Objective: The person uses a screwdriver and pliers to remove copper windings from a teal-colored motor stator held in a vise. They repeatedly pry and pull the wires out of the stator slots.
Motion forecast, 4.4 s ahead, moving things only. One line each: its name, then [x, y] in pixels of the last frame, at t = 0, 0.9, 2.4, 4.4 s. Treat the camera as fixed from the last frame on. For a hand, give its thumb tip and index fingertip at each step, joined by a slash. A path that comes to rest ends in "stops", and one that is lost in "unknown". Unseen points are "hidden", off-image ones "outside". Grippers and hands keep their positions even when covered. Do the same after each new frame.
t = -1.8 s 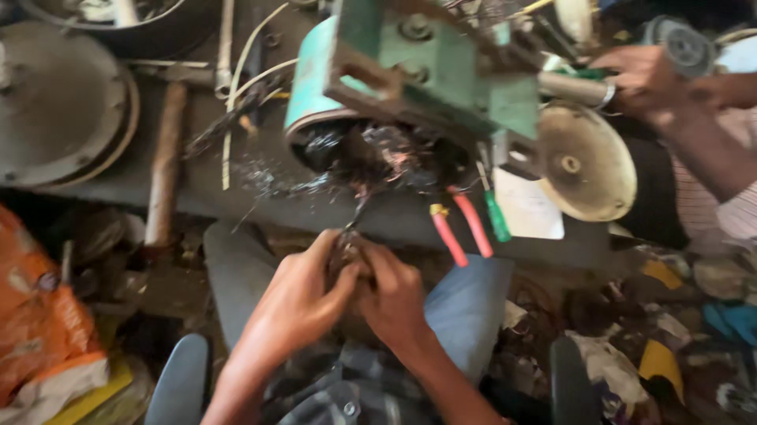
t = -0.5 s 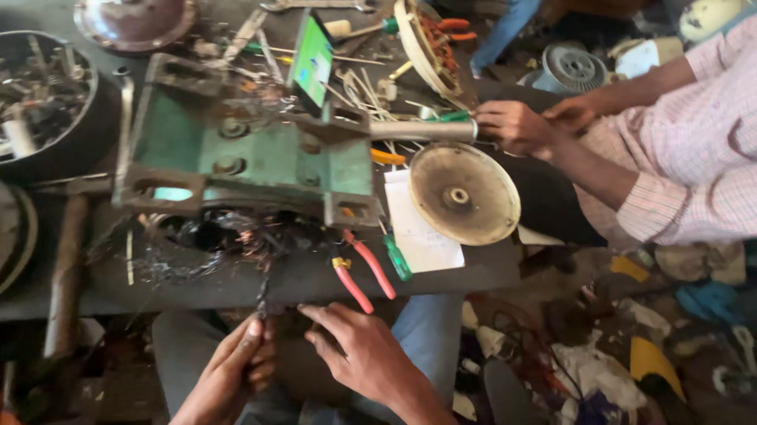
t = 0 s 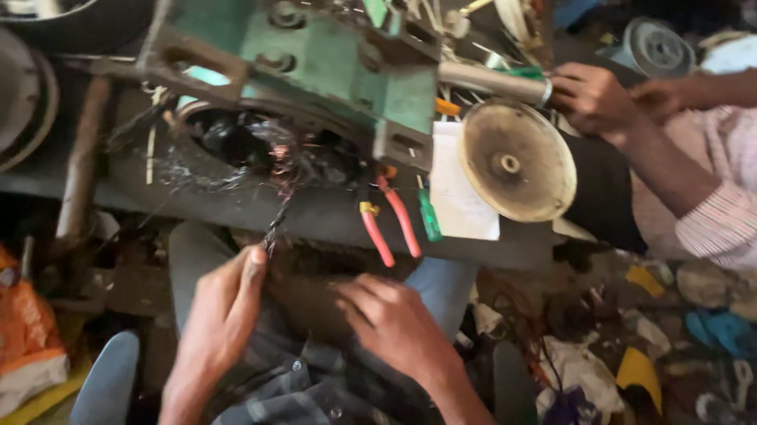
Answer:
green-handled screwdriver: [427, 213] [431, 219] [319, 235] hidden
twisted bundle of copper wire: [273, 236] [286, 201] [267, 190] hidden
left hand: [257, 250]/[264, 267] [283, 215]/[274, 205] [262, 204]/[261, 195] unknown
right hand: [341, 303]/[335, 284] [408, 203]/[416, 188] [312, 234]/[321, 219] [309, 243]/[299, 210]

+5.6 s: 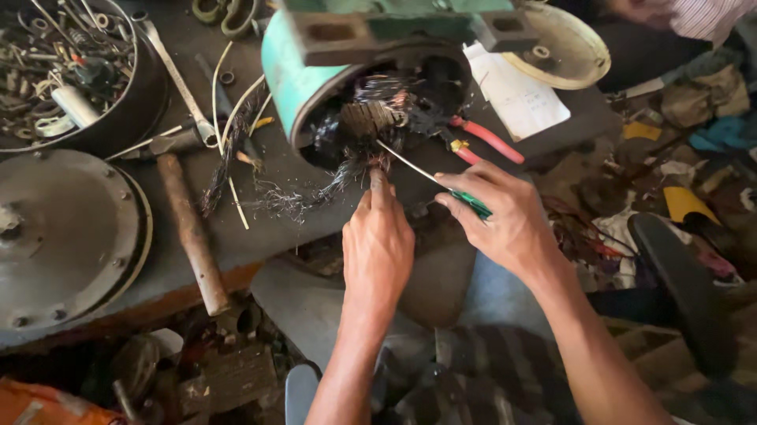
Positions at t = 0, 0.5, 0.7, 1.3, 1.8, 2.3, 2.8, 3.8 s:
green-handled screwdriver: [450, 190] [452, 188] [448, 186] [464, 172] [462, 166] [416, 162] [402, 151] [404, 135]
twisted bundle of copper wire: [376, 165] [385, 171] [387, 170] [390, 164] [396, 162] [388, 245] stops
teal motor stator: [373, 65] [373, 65] [373, 65] [373, 65] [373, 65] [372, 80] [348, 64] [349, 6]
left hand: [393, 199]/[376, 166] [398, 197]/[389, 183] [397, 197]/[387, 177] [401, 194]/[388, 170] [410, 194]/[389, 169] [339, 109]/[289, 69] [301, 90]/[247, 50] outside
right hand: [443, 200]/[442, 177] [446, 200]/[440, 171] [449, 194]/[441, 167] [463, 175]/[453, 156] [460, 173]/[445, 151] [450, 178]/[427, 156] [431, 180]/[416, 155] [429, 174]/[411, 136]

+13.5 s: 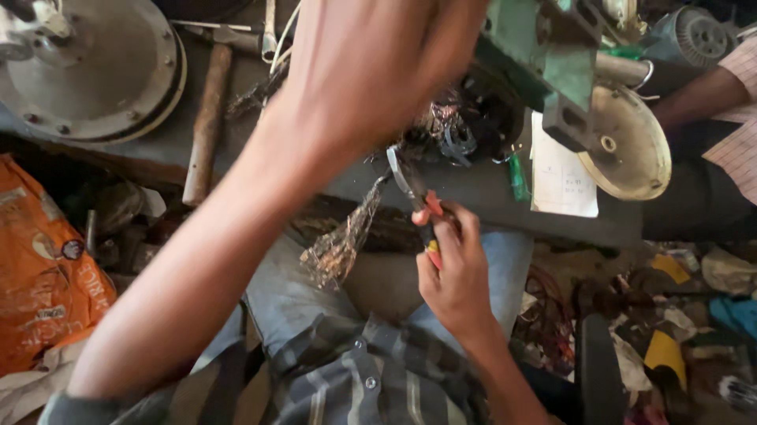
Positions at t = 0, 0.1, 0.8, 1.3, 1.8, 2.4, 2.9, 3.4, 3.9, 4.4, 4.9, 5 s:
red-handled pliers: [423, 209] [436, 219] [461, 220] [454, 242] [454, 254] [458, 262] [466, 214] [449, 179] stops
twisted bundle of copper wire: [349, 234] [349, 234] [349, 234] [349, 234] [349, 234] [349, 234] [349, 234] [349, 234] [433, 218] [409, 239] [401, 187] [396, 171]
teal motor stator: [485, 71] [443, 84] stops
left hand: [453, 24]/[458, 16] [436, 77]/[440, 57] [415, 132]/[381, 142] [422, 106]/[409, 88] [430, 86]/[396, 78] [378, 175]/[375, 161] [332, 184]/[340, 172] [309, 183]/[309, 174] [316, 192]/[315, 184] [387, 266]/[393, 245] [403, 209]/[390, 175] [398, 205]/[387, 172]
right hand: [432, 249]/[428, 206] [437, 253]/[436, 201] [472, 267]/[465, 217] [469, 280]/[455, 245] [471, 288]/[460, 251] [472, 294]/[458, 256] [473, 250]/[468, 211] [427, 213]/[439, 188] [411, 197]/[409, 175] [404, 214]/[394, 205] [420, 180]/[422, 175] [401, 191]/[406, 185]

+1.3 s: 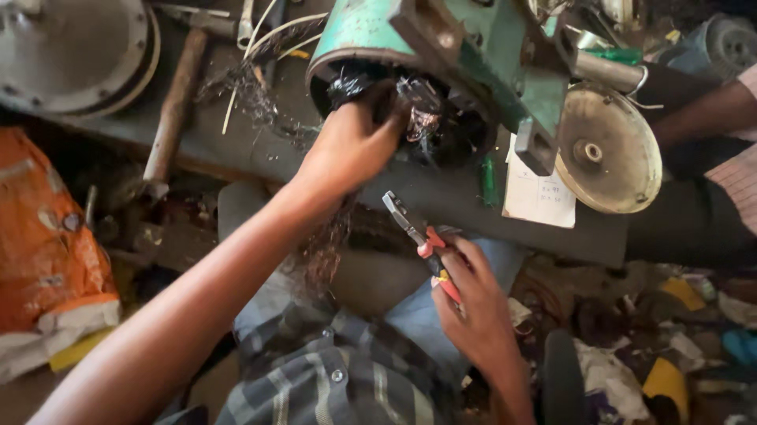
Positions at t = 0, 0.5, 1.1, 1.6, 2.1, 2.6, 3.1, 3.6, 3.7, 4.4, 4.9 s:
red-handled pliers: [427, 246] [426, 258] [428, 265] [439, 218] [422, 181] stops
twisted bundle of copper wire: [329, 246] [329, 246] [329, 246] [329, 246] [329, 246] [395, 218] [377, 238] [365, 184] [362, 168] [354, 213] [355, 212]
left hand: [403, 108]/[396, 90] [414, 89]/[383, 80] [345, 171]/[342, 156] [302, 176]/[310, 165] [287, 175]/[288, 166] [294, 185]/[295, 177] [359, 264]/[366, 243] [380, 209]/[371, 175] [375, 205]/[368, 171] [346, 184]/[381, 189] [348, 204]/[359, 196]
right hand: [442, 286]/[431, 249] [443, 294]/[435, 256] [443, 301]/[430, 260] [447, 256]/[444, 216] [403, 215]/[414, 190] [389, 198]/[386, 175] [382, 215]/[376, 206] [395, 180]/[398, 176] [374, 190]/[380, 184] [392, 232]/[390, 212] [386, 213]/[383, 198]

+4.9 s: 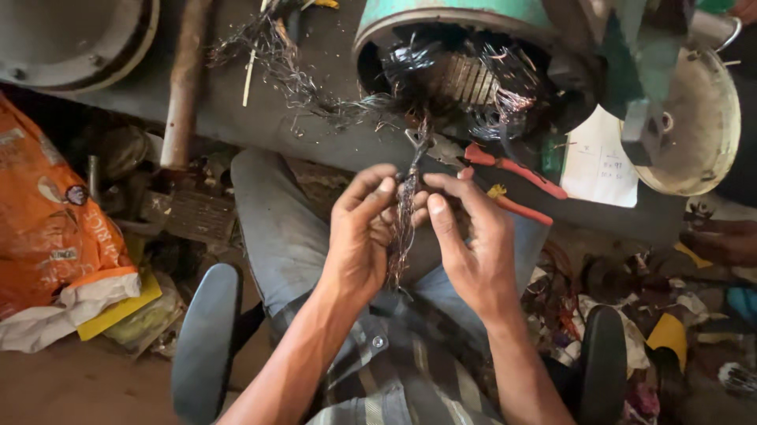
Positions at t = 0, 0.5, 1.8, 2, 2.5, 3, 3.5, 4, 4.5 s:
red-handled pliers: [487, 172] [487, 172] [481, 180] [485, 172] [491, 151] [452, 176] [455, 180] [475, 182] [496, 168]
twisted bundle of copper wire: [407, 207] [411, 208] [412, 132] [406, 126] [398, 119] [406, 127] [410, 133] [412, 128] [417, 132]
left hand: [384, 182]/[394, 172] [396, 199]/[393, 174] [391, 191]/[403, 124] [389, 197]/[402, 123] [383, 192]/[394, 117] [392, 181]/[402, 125] [395, 178]/[400, 138] [399, 184]/[405, 139] [401, 194]/[412, 144]
right hand: [435, 199]/[428, 179] [478, 213]/[498, 172] [502, 235]/[498, 222] [502, 221]/[508, 202] [521, 192]/[517, 163] [443, 209]/[456, 198] [448, 223]/[463, 202] [496, 220]/[479, 192] [509, 201]/[499, 192]

